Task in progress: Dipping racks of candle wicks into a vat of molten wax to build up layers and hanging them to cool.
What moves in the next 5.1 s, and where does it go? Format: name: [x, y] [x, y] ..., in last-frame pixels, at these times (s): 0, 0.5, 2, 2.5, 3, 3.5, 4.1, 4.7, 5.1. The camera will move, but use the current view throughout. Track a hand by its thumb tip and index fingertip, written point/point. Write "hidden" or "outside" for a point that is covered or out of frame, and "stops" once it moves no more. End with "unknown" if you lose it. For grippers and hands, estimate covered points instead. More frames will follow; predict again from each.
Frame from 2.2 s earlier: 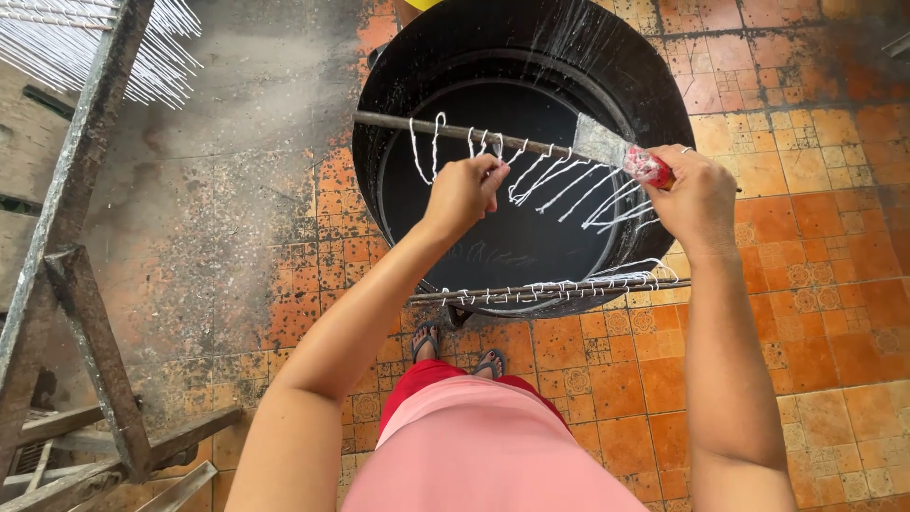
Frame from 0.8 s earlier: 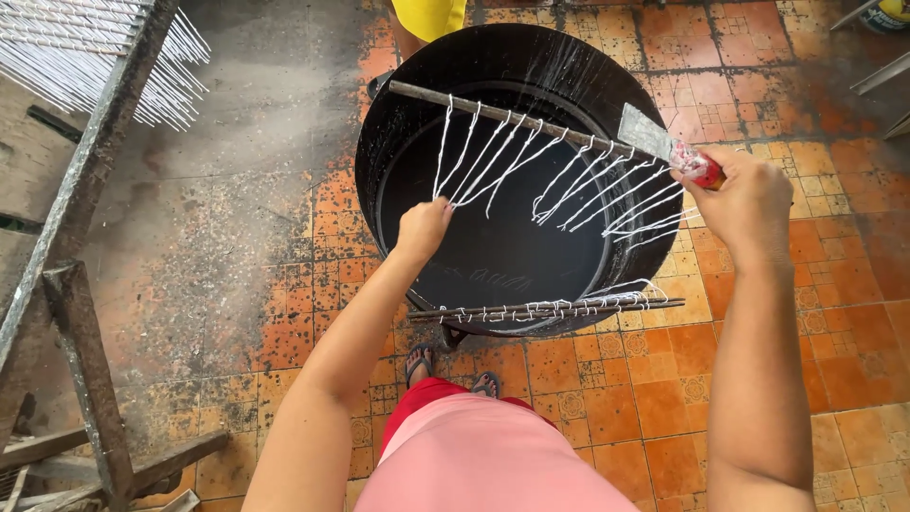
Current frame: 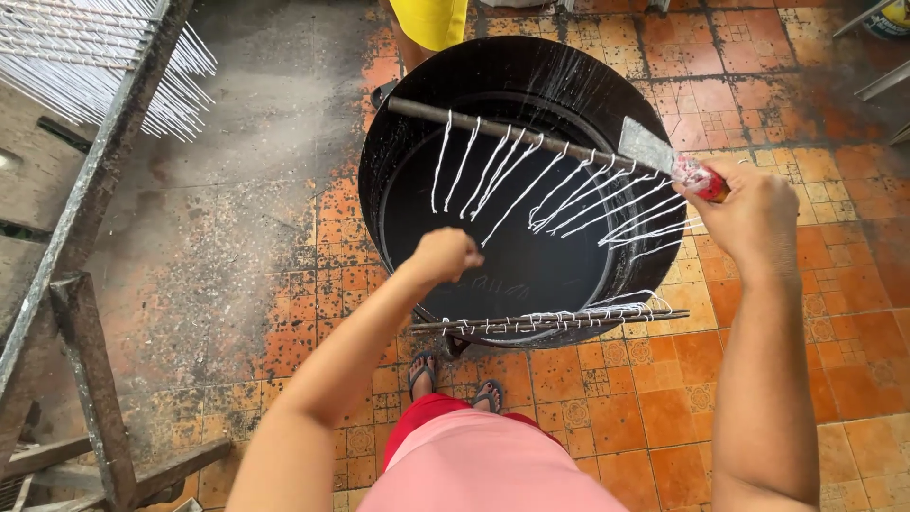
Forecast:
wooden rod with white wicks: [583, 154] [578, 186] [567, 194] [557, 194] [556, 195] [554, 196] [535, 200] [533, 205] [527, 113]
red-handled metal scraper: [673, 164] [648, 196] [594, 242] [725, 232] [748, 241] [756, 235] [608, 205] [599, 202] [787, 286]
left hand: [480, 254]/[458, 266] [441, 183]/[439, 177] [437, 192]/[435, 190] [422, 193]/[420, 191] [417, 196]/[416, 194] [413, 197]/[412, 195] [402, 189]/[401, 184] [505, 211]/[509, 200] [506, 123]/[501, 115]
right hand: [674, 187]/[695, 167] [664, 218]/[661, 177] [595, 240]/[591, 239] [678, 225]/[711, 199] [696, 229]/[737, 204] [704, 229]/[746, 204] [633, 227]/[623, 199] [622, 220]/[617, 197] [754, 275]/[770, 265]

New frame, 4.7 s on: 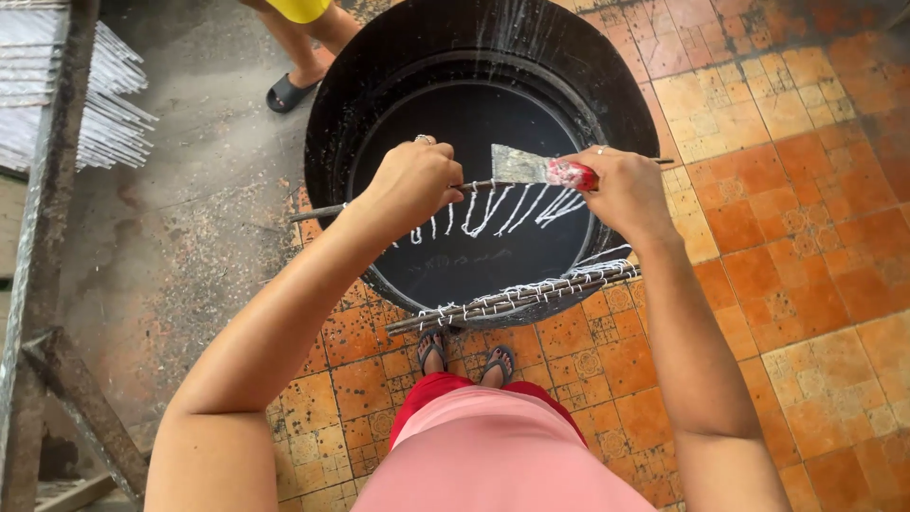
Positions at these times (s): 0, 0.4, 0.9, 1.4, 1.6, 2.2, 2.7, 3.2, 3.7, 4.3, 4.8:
wooden rod with white wicks: [479, 186] [467, 78] [480, 219] [484, 176] [492, 135] [483, 193] [493, 188] [485, 185] [491, 191] [491, 192] [489, 184]
red-handled metal scraper: [547, 171] [761, 225] [654, 349] [666, 313] [679, 291] [616, 257] [612, 253] [622, 258] [610, 254] [606, 249] [607, 247]
left hand: [452, 197]/[454, 184] [447, 94]/[440, 86] [471, 223]/[466, 217] [474, 183]/[469, 177] [476, 144]/[470, 141] [473, 199]/[469, 190] [481, 198]/[476, 192] [474, 195]/[470, 185] [479, 199]/[475, 189] [478, 199]/[475, 190] [474, 190]/[470, 183]
right hand: [574, 186]/[565, 162] [725, 218]/[741, 204] [631, 345]/[637, 341] [638, 310]/[644, 302] [653, 287]/[661, 281] [599, 263]/[609, 252] [593, 260]/[605, 250] [604, 266]/[612, 251] [594, 262]/[604, 251] [591, 257]/[600, 246] [593, 253]/[602, 242]

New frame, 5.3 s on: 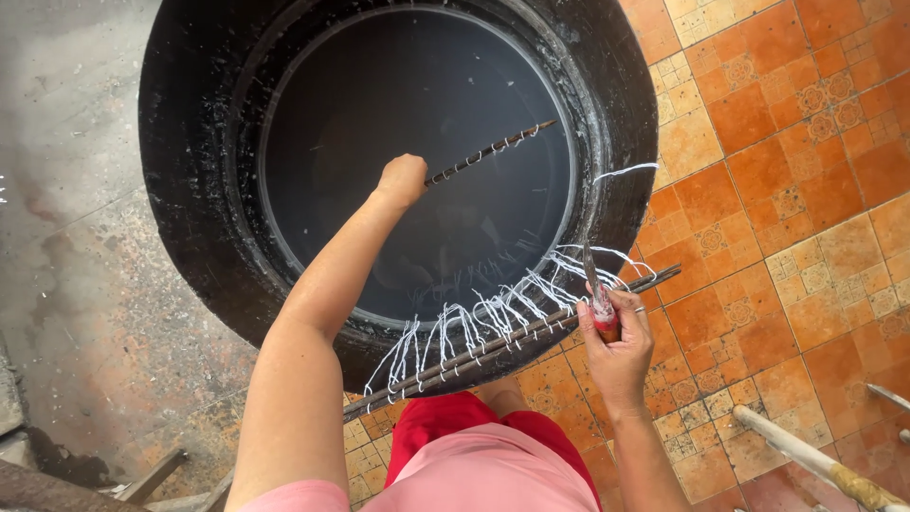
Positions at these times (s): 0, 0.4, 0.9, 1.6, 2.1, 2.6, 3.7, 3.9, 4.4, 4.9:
wooden rod with white wicks: [441, 176] [442, 180] [436, 171] [434, 175] [408, 180] [344, 207] [356, 231] [355, 237] [370, 246] [368, 255]
red-handled metal scraper: [600, 296] [604, 300] [608, 304] [609, 306] [609, 191] [524, 127] [548, 160] [548, 170] [558, 179] [573, 175]
left hand: [423, 190]/[417, 180] [426, 193]/[420, 185] [419, 187]/[412, 180] [416, 188]/[410, 179] [382, 194]/[374, 182] [320, 224]/[309, 213] [285, 262]/[286, 238] [306, 267]/[304, 243] [307, 272]/[301, 251] [214, 315]/[203, 280]
right hand: [581, 302]/[592, 291] [584, 307]/[595, 298] [589, 310]/[602, 303] [592, 311]/[604, 304] [593, 209]/[607, 188] [545, 170]/[552, 130] [558, 200]/[577, 173] [569, 209]/[573, 179] [576, 221]/[583, 190] [590, 218]/[595, 185]

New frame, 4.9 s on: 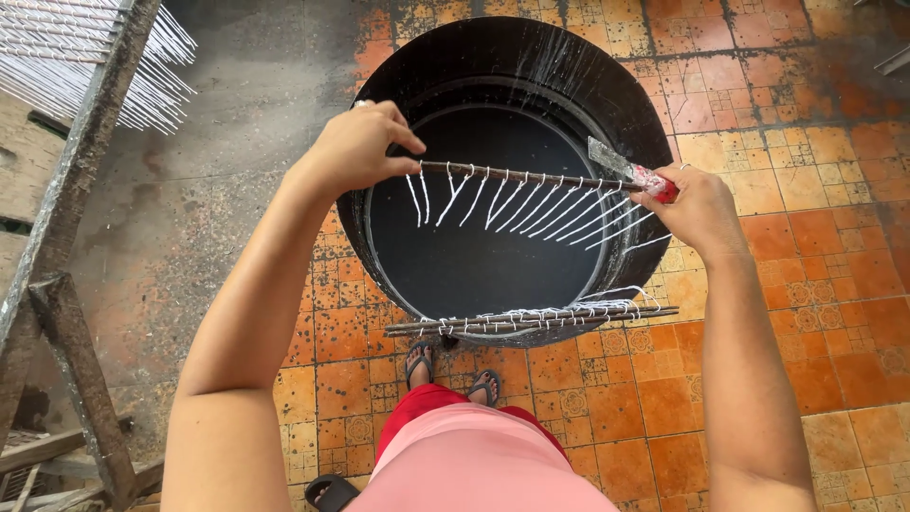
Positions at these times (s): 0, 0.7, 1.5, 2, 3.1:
wooden rod with white wicks: [509, 174] [533, 173] [544, 134] [568, 81] [584, 89]
red-handled metal scraper: [634, 172] [640, 164] [486, 206] [482, 229] [541, 245]
left hand: [418, 168]/[417, 151] [398, 171]/[397, 157] [402, 161]/[393, 152] [402, 117]/[391, 108] [414, 134]/[402, 130]
right hand: [638, 199]/[645, 183] [647, 193]/[653, 169] [485, 217]/[500, 221] [482, 238]/[501, 242] [538, 268]/[562, 267]

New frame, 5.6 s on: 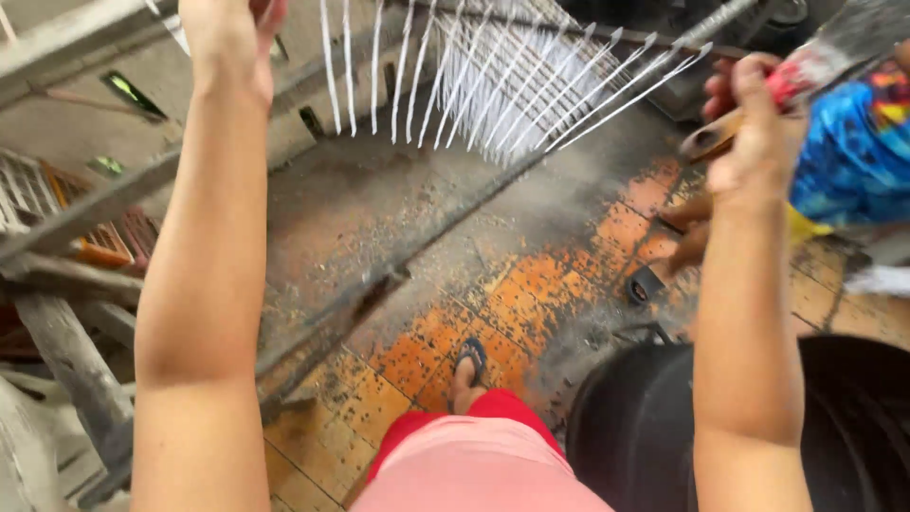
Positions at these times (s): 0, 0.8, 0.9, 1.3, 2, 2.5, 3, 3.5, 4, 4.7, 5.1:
wooden rod with white wicks: [519, 20] [445, 109] [453, 110] [469, 105] [477, 98] [475, 96] [478, 90] [478, 90] hidden hidden hidden
red-handled metal scraper: [803, 71] [566, 132] [568, 136] [570, 136] [570, 131] [570, 132] [574, 160] [530, 473] outside outside outside
right hand: [744, 61]/[754, 62] [542, 133]/[547, 132] [543, 138]/[546, 138] [547, 137]/[550, 138] [547, 132]/[550, 132] [546, 133]/[549, 133] [550, 159]/[555, 162] [509, 471]/[511, 469] outside outside outside

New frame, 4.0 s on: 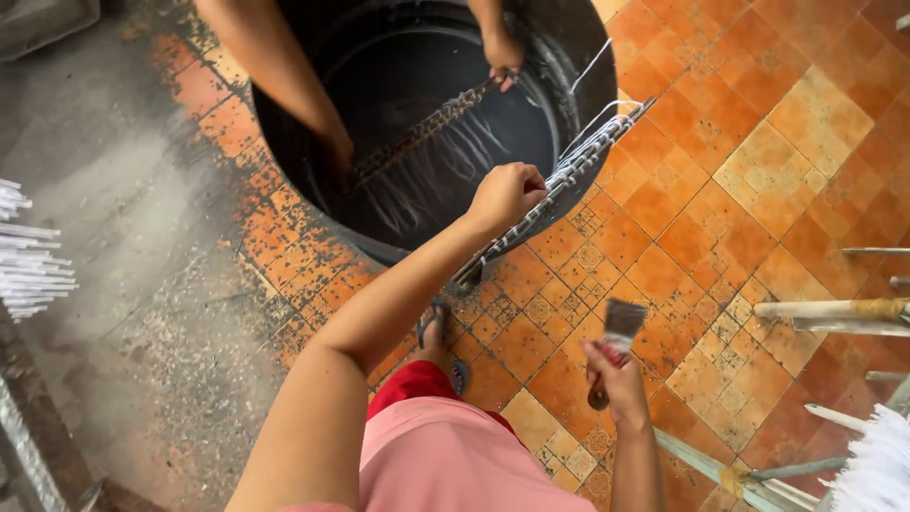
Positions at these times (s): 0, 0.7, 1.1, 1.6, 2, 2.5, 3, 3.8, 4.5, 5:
red-handled metal scraper: [614, 348] [668, 142] [597, 175] [559, 115] [565, 131] [521, 170] [659, 3] [615, 7] [621, 12] [608, 29]
wooden rod with white wicks: [557, 188] [564, 154] [535, 95] outside outside outside [545, 33] [562, 56] [563, 63] [563, 75]
left hand: [545, 195]/[541, 195] [544, 181]/[536, 180] [515, 121]/[507, 119] [516, 14]/[507, 27] outside outside [515, 64]/[502, 60] [529, 86]/[522, 84] [528, 91]/[523, 97] [543, 99]/[532, 75]
right hand: [584, 347]/[583, 350] [640, 144]/[626, 115] [590, 191]/[572, 160] [563, 121]/[571, 117] [584, 130]/[589, 130] [542, 157]/[540, 161] [634, 32]/[641, 41] [603, 17]/[607, 6] [608, 24]/[607, 12] [612, 37]/[610, 23]

